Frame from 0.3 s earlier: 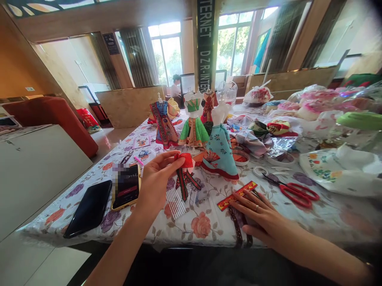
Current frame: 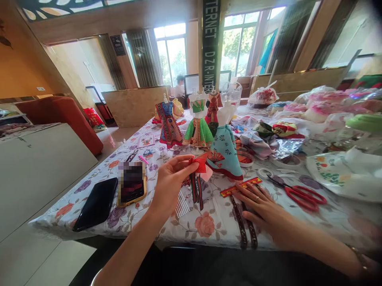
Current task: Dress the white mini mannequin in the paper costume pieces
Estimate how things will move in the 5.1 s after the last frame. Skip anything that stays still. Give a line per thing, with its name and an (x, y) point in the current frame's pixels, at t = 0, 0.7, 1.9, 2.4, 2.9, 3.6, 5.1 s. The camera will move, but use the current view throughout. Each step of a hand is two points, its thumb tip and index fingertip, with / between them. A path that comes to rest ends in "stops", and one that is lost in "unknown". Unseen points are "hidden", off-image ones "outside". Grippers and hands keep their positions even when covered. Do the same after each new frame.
small red costume piece with dark ribbons: (200, 164) (197, 164) (160, 153) (152, 151) (162, 160) (164, 168) (164, 168)
red and yellow belt with hanging strips: (246, 201) (250, 188) (251, 201) (249, 198) stops
left hand: (200, 163)/(194, 157) (199, 160)/(192, 154) (160, 153)/(159, 147) (152, 150)/(152, 145) (166, 164)/(168, 158) (174, 193)/(174, 189) (172, 193)/(175, 190)
right hand: (242, 213)/(232, 192) (244, 192)/(238, 177) (262, 218)/(245, 193) (192, 181)/(187, 185) (180, 188)/(176, 192) (182, 189)/(178, 194) (183, 186)/(180, 191)

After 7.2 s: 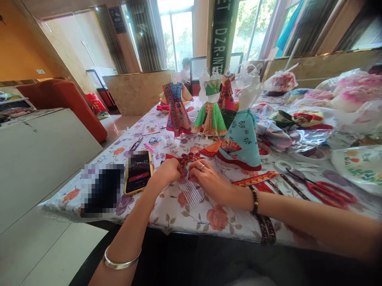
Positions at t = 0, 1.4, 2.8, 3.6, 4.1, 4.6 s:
red and yellow belt with hanging strips: (266, 190) (266, 190) (266, 190) (263, 194) (257, 192) (252, 191)
thin strip of pearl stickers: hidden (210, 194) (276, 170) (292, 158) (281, 163) (274, 162)
left hand: (180, 182)/(182, 180) (182, 179)/(181, 178) (259, 199)/(262, 193) (313, 257)/(318, 221) (319, 251)/(307, 207) (311, 235)/(297, 208)
right hand: (196, 178)/(190, 183) (225, 198)/(221, 205) (285, 155)/(282, 159) (298, 154)/(288, 160) (296, 158)/(281, 161) (285, 155)/(273, 160)

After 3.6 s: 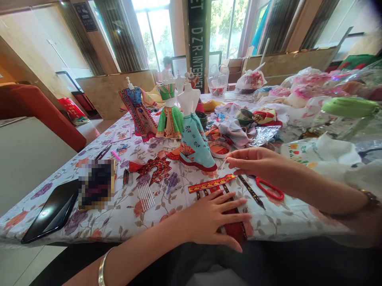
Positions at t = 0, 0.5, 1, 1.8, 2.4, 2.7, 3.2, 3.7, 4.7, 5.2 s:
red and yellow belt with hanging strips: (220, 195) (214, 194) (211, 194) (209, 209) stops
thin strip of pearl stickers: (224, 164) (217, 169) (212, 168) (207, 173) (200, 175) (201, 175) (199, 179) (196, 181) stops
left hand: (243, 254)/(253, 218) (245, 249)/(246, 206) (243, 234)/(240, 207) (202, 183)/(205, 184) (189, 194)/(192, 193) (192, 205)/(192, 194) (192, 207)/(192, 195) stops
right hand: (226, 160)/(223, 165) (225, 164)/(219, 167) (218, 162)/(213, 166) (214, 165)/(209, 170) (204, 169)/(203, 174) (206, 171)/(203, 174) (199, 177)/(200, 177) (198, 178)/(199, 176) (196, 178)/(206, 175) (196, 181)/(206, 178)

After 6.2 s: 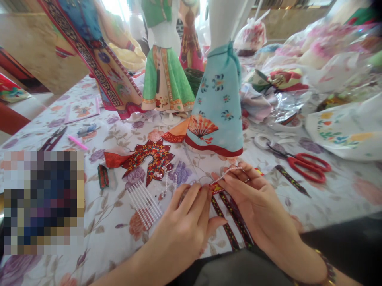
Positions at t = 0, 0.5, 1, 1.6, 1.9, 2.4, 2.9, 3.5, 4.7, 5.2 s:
right hand: (228, 176)/(238, 168) (227, 175)/(237, 169) (228, 177)/(238, 170) (228, 177)/(240, 169) (230, 178)/(240, 171) (229, 177)/(239, 170) (239, 170)/(246, 168) (244, 167)/(248, 169) stops

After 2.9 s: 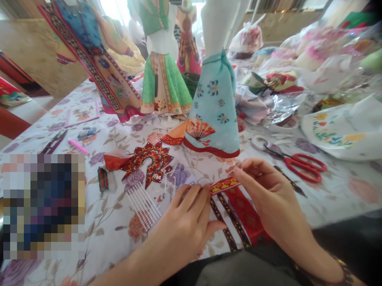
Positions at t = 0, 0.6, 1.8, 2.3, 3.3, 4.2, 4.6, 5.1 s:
left hand: (225, 224)/(213, 197) (225, 224)/(213, 196) (224, 221)/(213, 197) (225, 224)/(214, 196) (227, 200)/(219, 195) (233, 197)/(220, 181) (236, 208)/(219, 187) (250, 205)/(221, 189)
right hand: (235, 172)/(242, 170) (241, 168)/(245, 171) (243, 167)/(244, 170) (244, 167)/(244, 171) (243, 168)/(244, 171) (243, 169)/(244, 173) (244, 168)/(244, 172) (247, 168)/(246, 173)

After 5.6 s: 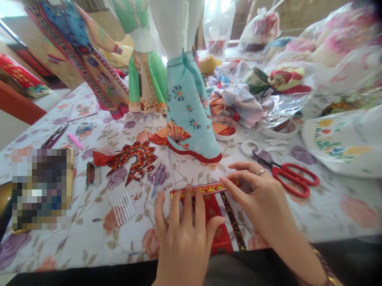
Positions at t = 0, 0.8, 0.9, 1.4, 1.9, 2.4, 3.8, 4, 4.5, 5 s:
left hand: (216, 216)/(200, 192) (213, 221)/(202, 192) (213, 222)/(202, 192) (218, 223)/(202, 192) (220, 221)/(202, 190) (229, 215)/(199, 186) (229, 214)/(203, 187) (227, 215)/(202, 189) (188, 201)/(182, 177) (184, 191)/(186, 189)
right hand: (225, 177)/(225, 181) (225, 176)/(224, 180) (224, 177)/(224, 180) (224, 178)/(224, 181) (224, 177)/(224, 181) (224, 177)/(224, 181) (226, 177)/(229, 170) (227, 175)/(228, 171) (226, 185)/(226, 180) (223, 185)/(224, 186)

